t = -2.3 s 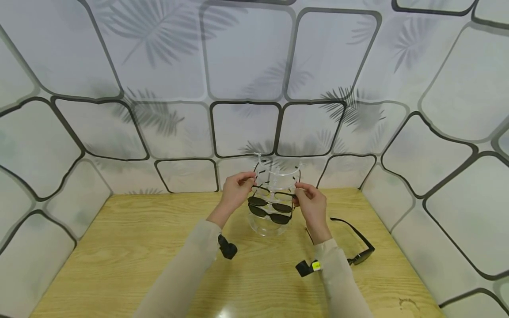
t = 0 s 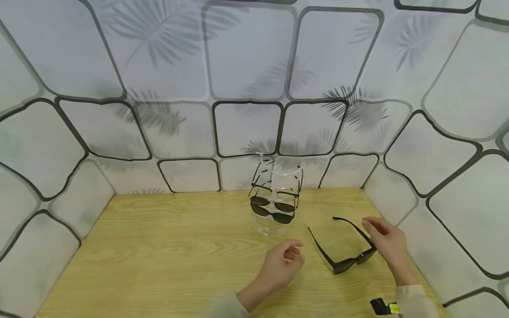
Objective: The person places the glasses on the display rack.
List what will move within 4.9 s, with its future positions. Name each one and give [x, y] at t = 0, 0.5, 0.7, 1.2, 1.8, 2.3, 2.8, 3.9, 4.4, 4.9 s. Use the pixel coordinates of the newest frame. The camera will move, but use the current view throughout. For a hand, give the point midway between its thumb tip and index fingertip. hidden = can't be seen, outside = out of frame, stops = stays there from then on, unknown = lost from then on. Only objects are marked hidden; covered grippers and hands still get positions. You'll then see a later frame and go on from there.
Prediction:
black thick-framed sunglasses: [355, 260] [355, 260] [355, 260] [355, 260] [355, 260] [358, 258] [357, 243] [346, 223] [327, 208] [308, 195]
left hand: [304, 250] [322, 261] [325, 260] [331, 260] [332, 259] [335, 252] [332, 232] [320, 210] [300, 192] [279, 178]
right hand: [362, 219] [371, 232] [369, 235] [366, 238] [365, 238] [372, 237] [378, 225] [373, 208] [356, 196] [338, 185]

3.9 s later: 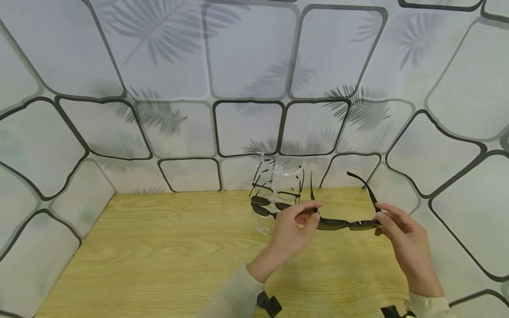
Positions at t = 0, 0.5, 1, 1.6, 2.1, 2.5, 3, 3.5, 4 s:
black thick-framed sunglasses: [348, 224] [329, 209] [310, 196] [292, 186] [281, 178] stops
left hand: [321, 211] [301, 192] [280, 179] [262, 168] [254, 160] stops
right hand: [375, 209] [358, 196] [340, 185] [319, 179] [308, 172] stops

